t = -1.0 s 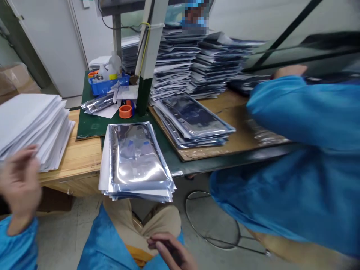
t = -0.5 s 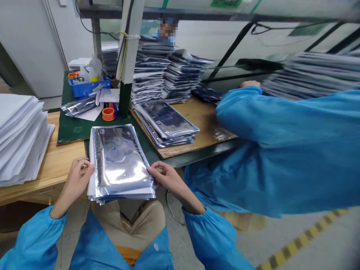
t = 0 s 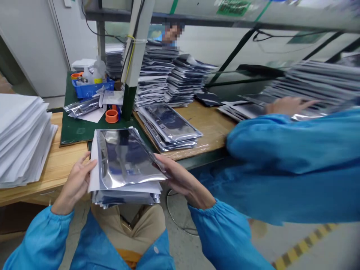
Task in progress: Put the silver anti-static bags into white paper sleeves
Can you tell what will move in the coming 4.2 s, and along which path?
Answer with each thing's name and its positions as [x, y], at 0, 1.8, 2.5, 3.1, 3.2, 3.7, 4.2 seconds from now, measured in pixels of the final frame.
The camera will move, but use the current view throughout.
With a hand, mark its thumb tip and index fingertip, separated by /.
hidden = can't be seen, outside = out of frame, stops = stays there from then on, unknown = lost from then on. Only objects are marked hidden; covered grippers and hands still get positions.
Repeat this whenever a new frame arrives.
silver anti-static bag: [125, 157] [163, 224] [155, 191] [139, 233] [111, 268] outside hidden
white paper sleeve: [94, 164] [118, 150] [110, 163] [82, 183] [67, 206] [103, 233] [112, 261]
left hand: [99, 163]/[92, 154] [111, 185]/[123, 175] [110, 216]/[115, 219] [67, 233]/[59, 226] [55, 248]/[48, 237] [75, 238]/[76, 236] outside
right hand: [152, 159]/[151, 161] [194, 261]/[188, 230] [161, 222]/[165, 207] outside [154, 240]/[145, 234] [144, 235]/[139, 232] [149, 267]/[149, 263]

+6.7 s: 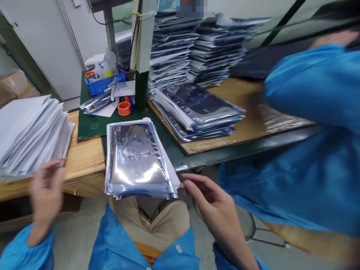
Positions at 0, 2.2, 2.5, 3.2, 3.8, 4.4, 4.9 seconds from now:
silver anti-static bag: [137, 157] hidden [165, 202] [157, 185] [138, 244] [118, 254] [125, 262]
white paper sleeve: hidden [125, 136] [127, 139] [113, 158] [96, 190] [110, 215] [120, 221]

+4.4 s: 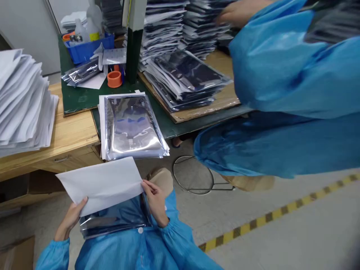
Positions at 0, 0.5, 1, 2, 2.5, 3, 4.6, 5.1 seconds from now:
white paper sleeve: [104, 185] [115, 189] [118, 203] [77, 144] outside stops
white paper sleeve: hidden hidden hidden hidden hidden hidden [93, 46] [130, 109]
left hand: [89, 196]/[89, 193] [97, 198]/[97, 195] [99, 231]/[96, 216] unknown
right hand: [142, 182]/[140, 180] [148, 193]/[145, 193] [149, 214]/[148, 207] [133, 206]/[131, 204] unknown

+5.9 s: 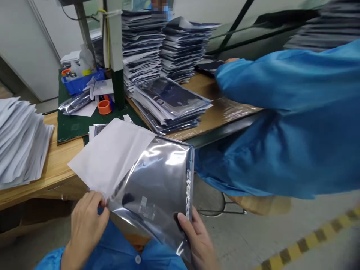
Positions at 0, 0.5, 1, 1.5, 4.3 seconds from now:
silver anti-static bag: [157, 191] [153, 185] [130, 230] [112, 261] hidden
white paper sleeve: [111, 156] [109, 163] [89, 181] [100, 220] outside
left hand: [100, 203]/[102, 210] [117, 223]/[117, 232] [70, 227]/[70, 220] [83, 238]/[84, 232] [83, 175]/[85, 175]
right hand: [178, 211]/[177, 194] [162, 209]/[164, 193] outside/[124, 269] [139, 215]/[135, 215] [151, 206]/[152, 207]

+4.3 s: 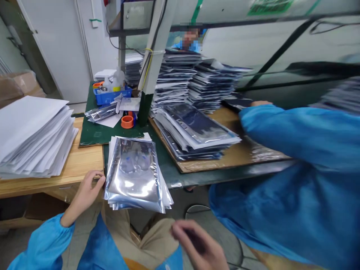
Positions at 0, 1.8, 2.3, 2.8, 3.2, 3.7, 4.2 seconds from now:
silver anti-static bag: [135, 171] hidden hidden [164, 223] [155, 202] [153, 204] [117, 251]
white paper sleeve: hidden [119, 155] [124, 154] [129, 157] [124, 163] [117, 178] [85, 197]
left hand: [105, 178]/[105, 178] [108, 145]/[105, 140] [124, 167]/[136, 161] [109, 183]/[127, 171] [104, 197]/[102, 203] [106, 227]/[109, 237] [68, 226]/[66, 220]

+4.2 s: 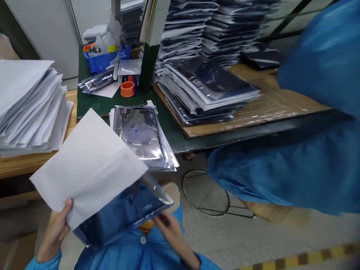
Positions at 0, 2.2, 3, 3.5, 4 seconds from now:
white paper sleeve: [87, 169] hidden [44, 130] stops
white paper sleeve: hidden hidden hidden [110, 133] [114, 118]

